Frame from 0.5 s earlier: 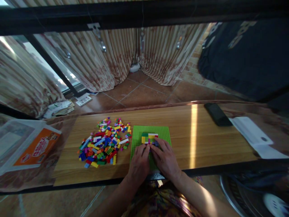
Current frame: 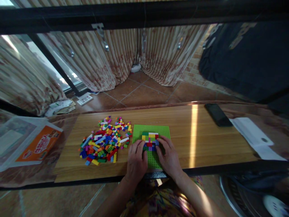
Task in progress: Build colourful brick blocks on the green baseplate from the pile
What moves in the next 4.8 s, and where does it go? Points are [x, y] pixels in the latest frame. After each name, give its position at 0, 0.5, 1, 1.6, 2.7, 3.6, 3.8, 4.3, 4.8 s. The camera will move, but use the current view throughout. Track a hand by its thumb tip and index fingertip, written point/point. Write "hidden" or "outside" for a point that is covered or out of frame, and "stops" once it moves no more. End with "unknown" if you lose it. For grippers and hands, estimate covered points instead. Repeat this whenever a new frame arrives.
left hand: [143, 151]/[145, 142] [145, 152]/[148, 142] [146, 152]/[151, 144] [145, 151]/[148, 142] [144, 151]/[148, 142] [144, 151]/[147, 142] [143, 151]/[147, 145] stops

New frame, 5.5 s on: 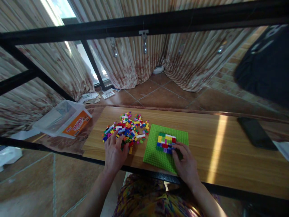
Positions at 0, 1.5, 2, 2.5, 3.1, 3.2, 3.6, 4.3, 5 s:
small green brick: hidden [146, 141] [161, 143] [163, 145] [164, 146] stops
left hand: [126, 143]/[125, 137] [143, 144]/[144, 143] [159, 146]/[162, 145] [159, 149]/[163, 145] [159, 149]/[163, 144] [159, 148]/[163, 144] [160, 149]/[164, 146] stops

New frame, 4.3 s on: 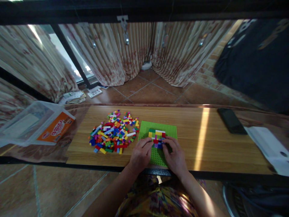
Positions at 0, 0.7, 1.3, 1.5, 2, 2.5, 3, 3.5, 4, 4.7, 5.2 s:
small orange brick: hidden hidden hidden hidden hidden hidden hidden [106, 140] [148, 144] [161, 143] [163, 141]
left hand: [150, 146]/[155, 144] [151, 147]/[155, 144] [147, 145]/[151, 144] [148, 146]/[153, 145] [149, 148]/[153, 144] [147, 148]/[153, 144] [105, 144]/[106, 137] [108, 138]/[109, 137] [148, 144]/[150, 141] [160, 146]/[162, 142] [164, 144]/[162, 142]
right hand: [165, 145]/[162, 142] [164, 145]/[162, 142] [164, 145]/[162, 142] [164, 145]/[162, 142] [165, 145]/[162, 142] [164, 146]/[162, 143] [172, 142]/[171, 139] [172, 142]/[171, 139] stops

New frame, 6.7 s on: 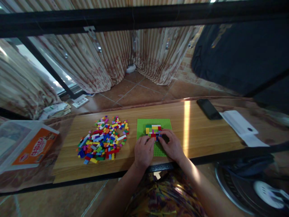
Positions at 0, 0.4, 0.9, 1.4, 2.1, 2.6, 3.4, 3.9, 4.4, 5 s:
green baseplate with brick structure: [154, 137] [154, 137] [154, 137] [154, 137] [154, 137] [156, 137] [162, 139] [152, 138] stops
small orange brick: [154, 138] [154, 138] [153, 138] [153, 139] [153, 139] [155, 139] [158, 139] [148, 136] [147, 135] hidden
small green brick: hidden hidden hidden hidden hidden hidden hidden [100, 147] [147, 139] [149, 139]
left hand: [153, 142]/[155, 139] [153, 142]/[154, 141] [152, 143]/[155, 140] [150, 142]/[153, 141] [151, 141]/[153, 143] [148, 144]/[152, 140] [96, 155]/[95, 150] [101, 148]/[102, 146] [149, 142]/[149, 139] [151, 140]/[150, 139]
right hand: [160, 137]/[159, 135] [160, 138]/[159, 135] [160, 137]/[159, 135] [158, 139]/[159, 135] [157, 139]/[158, 135] [160, 140]/[159, 135] [161, 136]/[164, 129] [157, 135]/[160, 132] stops

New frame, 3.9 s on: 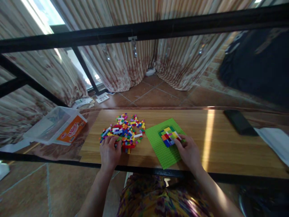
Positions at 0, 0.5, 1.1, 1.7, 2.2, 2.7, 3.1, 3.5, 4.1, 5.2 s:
small green brick: [119, 139] [163, 141] [165, 141] [165, 141] hidden hidden hidden hidden [166, 142] [165, 142]
long red brick: hidden hidden hidden hidden hidden [131, 146] [131, 146] [131, 146] [131, 147] [140, 144]
left hand: [120, 140]/[121, 139] [164, 144]/[165, 142] [167, 142]/[166, 142] [165, 144]/[166, 139] [169, 151]/[168, 138] [168, 151]/[169, 139] [166, 152]/[167, 141] [165, 150]/[167, 142] [131, 152]/[132, 149] [137, 145]/[138, 144]

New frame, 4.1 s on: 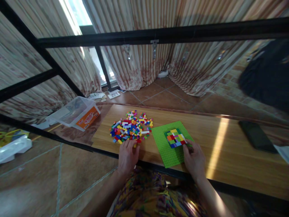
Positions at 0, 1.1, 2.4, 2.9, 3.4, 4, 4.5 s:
long red brick: [138, 141] [146, 139] [144, 142] stops
yellow rectangular brick: [120, 142] [120, 142] [119, 143] [123, 141] [129, 141] [137, 138] [141, 136]
left hand: [137, 146]/[138, 143] [143, 141]/[145, 139] [120, 144]/[117, 140] [126, 141]/[121, 137] [130, 143]/[128, 137] [138, 141]/[138, 135] [134, 122]/[134, 122]

